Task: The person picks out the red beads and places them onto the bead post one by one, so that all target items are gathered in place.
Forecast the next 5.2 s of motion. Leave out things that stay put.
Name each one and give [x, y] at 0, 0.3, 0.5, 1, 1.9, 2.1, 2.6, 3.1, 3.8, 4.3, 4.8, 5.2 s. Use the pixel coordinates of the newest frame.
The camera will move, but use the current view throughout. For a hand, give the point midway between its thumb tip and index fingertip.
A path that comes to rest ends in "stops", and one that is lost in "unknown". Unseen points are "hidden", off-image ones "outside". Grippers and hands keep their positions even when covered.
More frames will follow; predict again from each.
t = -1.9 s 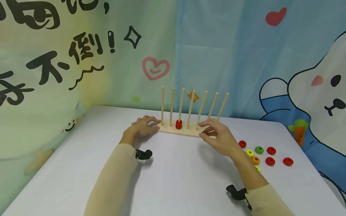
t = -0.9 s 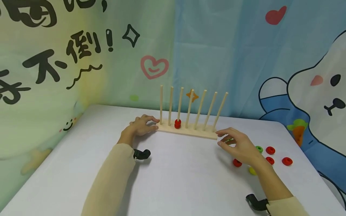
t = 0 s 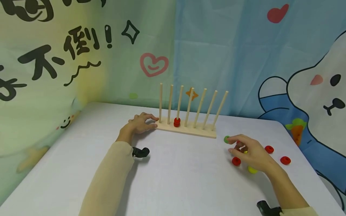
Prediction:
red bead: [236, 161] [236, 161] [236, 161] [236, 161] [236, 162] [236, 161] [237, 158] [237, 155] [233, 153] [233, 153] [230, 152] [225, 149]
right hand: [230, 145] [233, 149] [233, 153] [236, 159] [236, 161] [237, 159] [236, 156] [236, 153] [233, 154] [233, 153] [230, 152] [226, 150]

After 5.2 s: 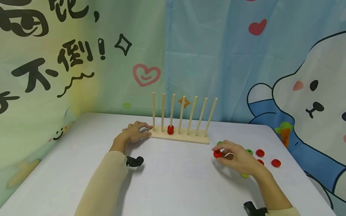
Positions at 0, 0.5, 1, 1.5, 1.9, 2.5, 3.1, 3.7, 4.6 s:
red bead: [217, 154] [212, 152] [205, 150] [200, 148] [195, 146] [190, 142] [186, 139] [180, 131] [176, 113]
right hand: [218, 155] [212, 152] [205, 150] [200, 149] [195, 147] [190, 142] [186, 140] [181, 132] [176, 114]

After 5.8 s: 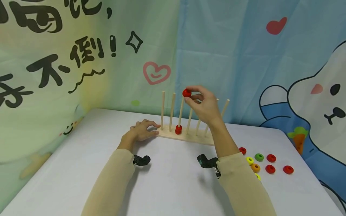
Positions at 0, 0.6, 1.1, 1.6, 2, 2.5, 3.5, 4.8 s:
red bead: [187, 93] [186, 93] [183, 97] [179, 124] stops
right hand: [190, 94] [189, 94] [187, 93] [187, 95] [188, 98] [190, 107] [196, 123] [212, 135]

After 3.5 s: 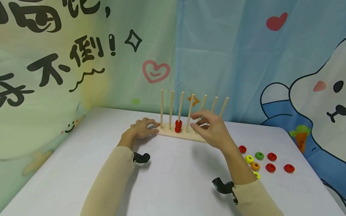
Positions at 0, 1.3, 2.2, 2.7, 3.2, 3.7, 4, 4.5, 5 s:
right hand: [195, 121] [211, 133] [226, 139] [233, 145] [239, 152] [239, 157] [239, 158] [239, 160] [238, 161]

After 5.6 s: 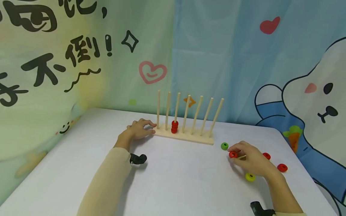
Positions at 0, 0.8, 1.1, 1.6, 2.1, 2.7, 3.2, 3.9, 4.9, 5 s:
red bead: [233, 155] [230, 149] [228, 148] [224, 145] [219, 141] [212, 136] [207, 133] [195, 133] [182, 127] [182, 126]
right hand: [232, 154] [228, 149] [227, 148] [223, 145] [218, 141] [211, 135] [207, 133] [195, 132] [183, 127] [184, 126]

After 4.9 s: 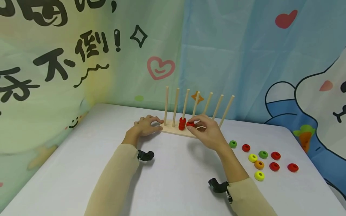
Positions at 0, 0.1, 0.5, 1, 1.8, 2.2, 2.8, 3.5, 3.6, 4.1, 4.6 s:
red bead: [190, 125] [191, 123] [193, 112] [189, 107] [189, 96] [188, 91] [189, 90] [184, 116] stops
right hand: [192, 125] [192, 123] [194, 113] [192, 108] [192, 97] [191, 91] [192, 90] [192, 97] [191, 100] [189, 113] [196, 119]

